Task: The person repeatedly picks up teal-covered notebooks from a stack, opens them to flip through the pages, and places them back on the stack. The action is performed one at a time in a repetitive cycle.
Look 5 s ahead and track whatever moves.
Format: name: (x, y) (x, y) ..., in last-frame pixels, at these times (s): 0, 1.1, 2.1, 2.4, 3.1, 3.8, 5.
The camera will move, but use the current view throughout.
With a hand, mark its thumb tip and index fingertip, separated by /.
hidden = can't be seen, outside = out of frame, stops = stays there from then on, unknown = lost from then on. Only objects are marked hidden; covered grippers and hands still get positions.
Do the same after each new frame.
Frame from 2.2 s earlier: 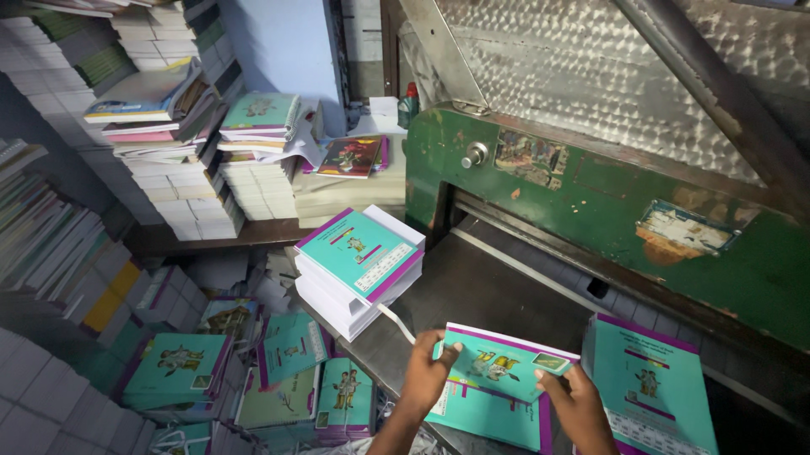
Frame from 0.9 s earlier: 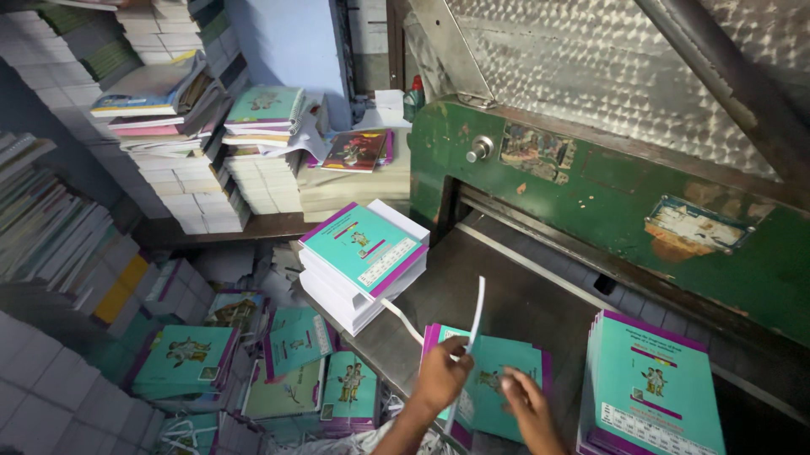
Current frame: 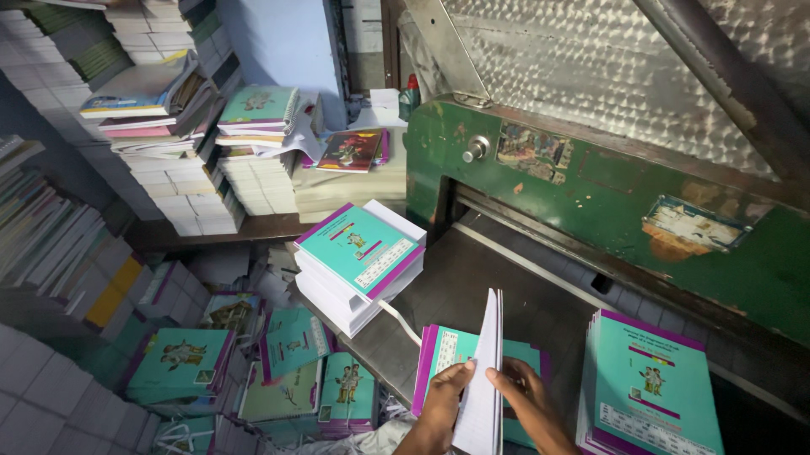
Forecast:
teal notebook with purple trim: (483, 377) (483, 385) (481, 386) (481, 387) (482, 385) (489, 371) (487, 353)
left hand: (471, 363)/(482, 371) (404, 360)/(405, 362) (393, 374)/(396, 368) (393, 373)/(397, 367) (417, 364)/(420, 360) (478, 367)/(475, 358) (468, 352)/(465, 324)
right hand: (492, 372)/(495, 365) (560, 403)/(562, 391) (566, 411)/(566, 392) (565, 409)/(565, 389) (555, 399)/(558, 387) (497, 373)/(508, 367) (514, 391)/(521, 387)

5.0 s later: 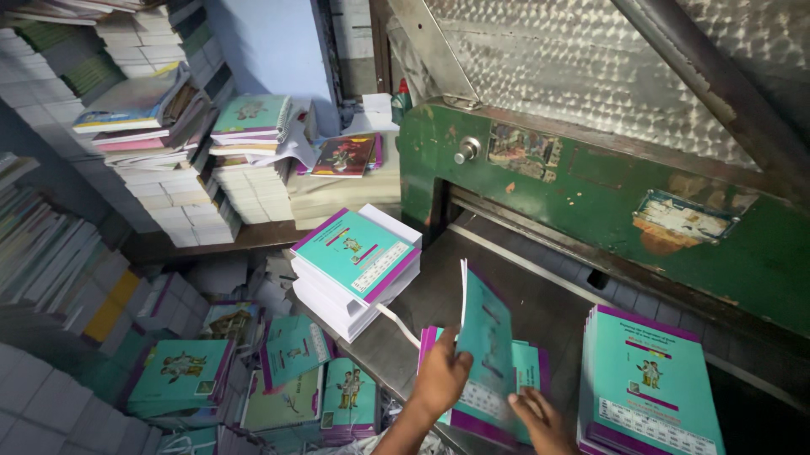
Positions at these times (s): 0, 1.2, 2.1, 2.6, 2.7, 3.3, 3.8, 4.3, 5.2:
teal notebook with purple trim: (485, 354) (656, 373) (654, 386) stops
teal notebook with purple trim: (521, 373) (521, 373) (521, 373) (521, 373) (521, 373) (521, 373) (521, 373) (521, 373) (477, 379)
left hand: (465, 354)/(461, 326) (595, 372)/(596, 349) (616, 402)/(612, 382) (634, 430)/(613, 390) (632, 428)/(619, 390) (544, 401)/(540, 387) (443, 400)/(451, 380) (434, 417)/(437, 384) (428, 395)/(427, 362)
right hand: (514, 391)/(521, 387) (705, 429)/(709, 422) (703, 438)/(713, 438) (692, 437)/(699, 440) (692, 439)/(702, 440) (682, 432)/(693, 423) (593, 381)/(611, 355) (491, 426)/(490, 386) (499, 445)/(491, 395)

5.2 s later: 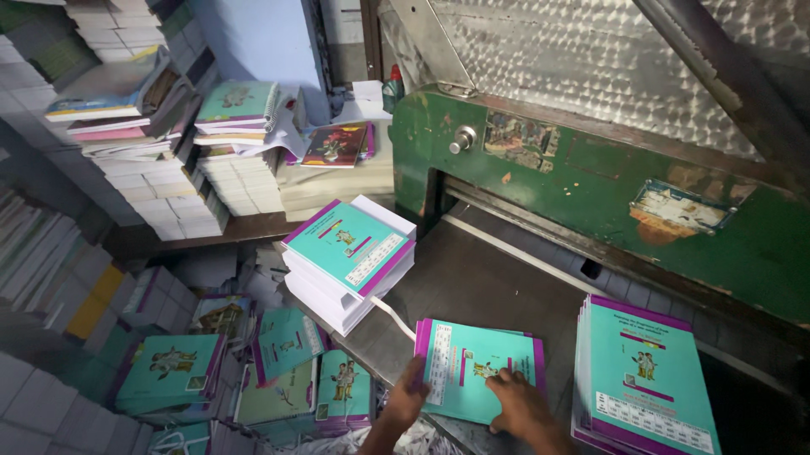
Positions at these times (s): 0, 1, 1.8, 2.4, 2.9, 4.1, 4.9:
teal notebook with purple trim: (481, 372) (478, 364) (483, 321) (483, 365) (482, 371) stops
left hand: (425, 385)/(423, 352) (424, 362)/(426, 364) (469, 324)/(479, 304) (452, 415)/(470, 392) (439, 408)/(446, 386) (437, 414)/(434, 380) (435, 413)/(432, 380)
right hand: (496, 433)/(488, 384) (495, 415)/(488, 375) (520, 340)/(507, 336) (526, 377)/(511, 378) (509, 399)/(509, 387) stops

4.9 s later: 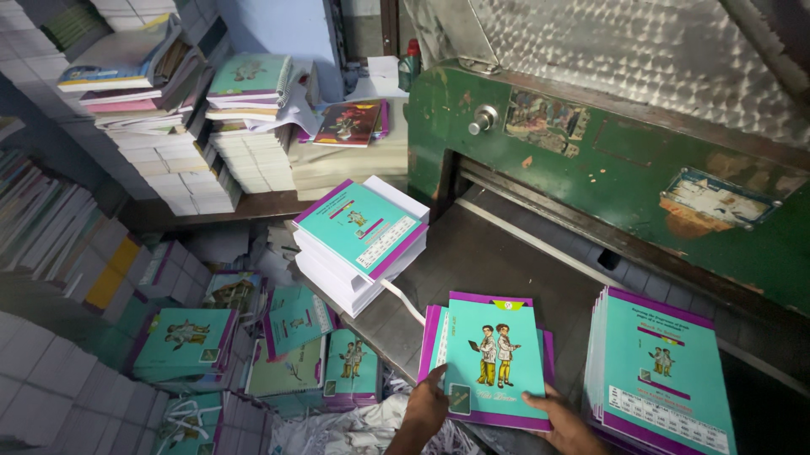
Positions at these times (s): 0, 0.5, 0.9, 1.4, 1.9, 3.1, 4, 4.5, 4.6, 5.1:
teal notebook with purple trim: (495, 360) (492, 349) (486, 335) (506, 341) (503, 355) (498, 351) (491, 341) (505, 334) (504, 333) (488, 350)
left hand: (444, 399)/(442, 366) (446, 376)/(442, 358) (443, 303)/(445, 294) (460, 325)/(466, 314) (461, 349)/(469, 340) (461, 343)/(465, 339) (447, 332)/(447, 322) (426, 326)/(410, 304) (431, 331)/(420, 307) (439, 345)/(436, 333)
right hand: (523, 393)/(522, 381) (527, 385)/(521, 370) (522, 378)/(518, 358) (532, 365)/(532, 355) (530, 368)/(529, 360) (528, 367)/(528, 361) (534, 353)/(535, 347) (537, 336)/(540, 322) (531, 337)/(533, 321) (500, 352)/(500, 337)

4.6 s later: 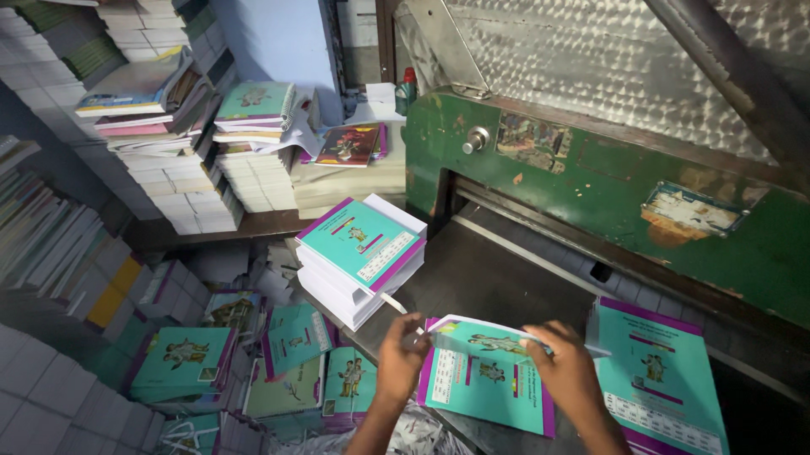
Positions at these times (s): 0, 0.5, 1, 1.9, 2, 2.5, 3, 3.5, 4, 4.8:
teal notebook with purple trim: (500, 340) (485, 357) (490, 359) (492, 360) (492, 361) (492, 359) (491, 357) (491, 356) (478, 343) (485, 338)
left hand: (430, 339)/(419, 316) (438, 353)/(435, 342) (438, 355)/(433, 348) (439, 355)/(434, 350) (439, 356)/(434, 352) (439, 354)/(434, 349) (439, 354)/(434, 349) (432, 348)/(432, 333) (454, 340)/(461, 326) (456, 335)/(456, 331)
right hand: (526, 342)/(527, 327) (496, 358)/(497, 344) (549, 360)/(557, 348) (555, 365)/(562, 356) (556, 364)/(562, 355) (555, 364)/(561, 355) (552, 363)/(559, 353) (552, 361)/(555, 353) (523, 338)/(525, 329) (517, 330)/(533, 311)

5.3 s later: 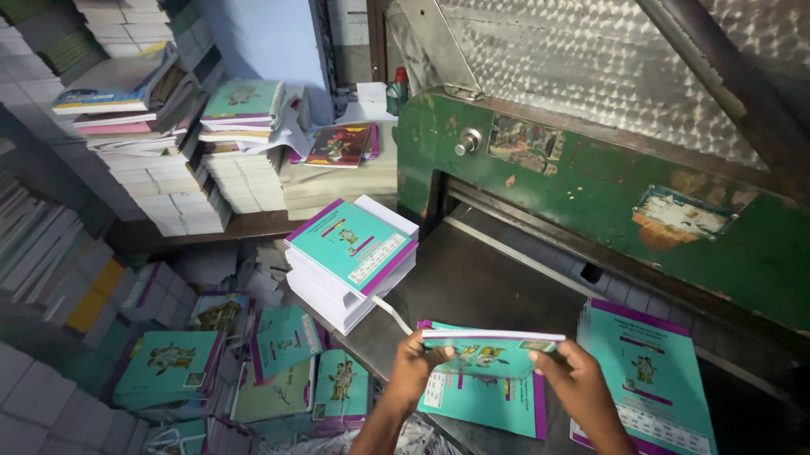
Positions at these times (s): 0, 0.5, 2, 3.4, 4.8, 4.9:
teal notebook with purple trim: (489, 351) (489, 352) (489, 353) (460, 351) (473, 328) (472, 329)
left hand: (454, 351)/(450, 345) (454, 353)/(454, 345) (453, 353)/(455, 346) (433, 321)/(442, 316) (473, 351)/(471, 341) (475, 350)/(475, 345)
right hand: (533, 356)/(533, 353) (532, 364)/(532, 363) (530, 363)/(530, 361) (494, 417)/(496, 389) (498, 358)/(480, 347) (500, 355)/(482, 349)

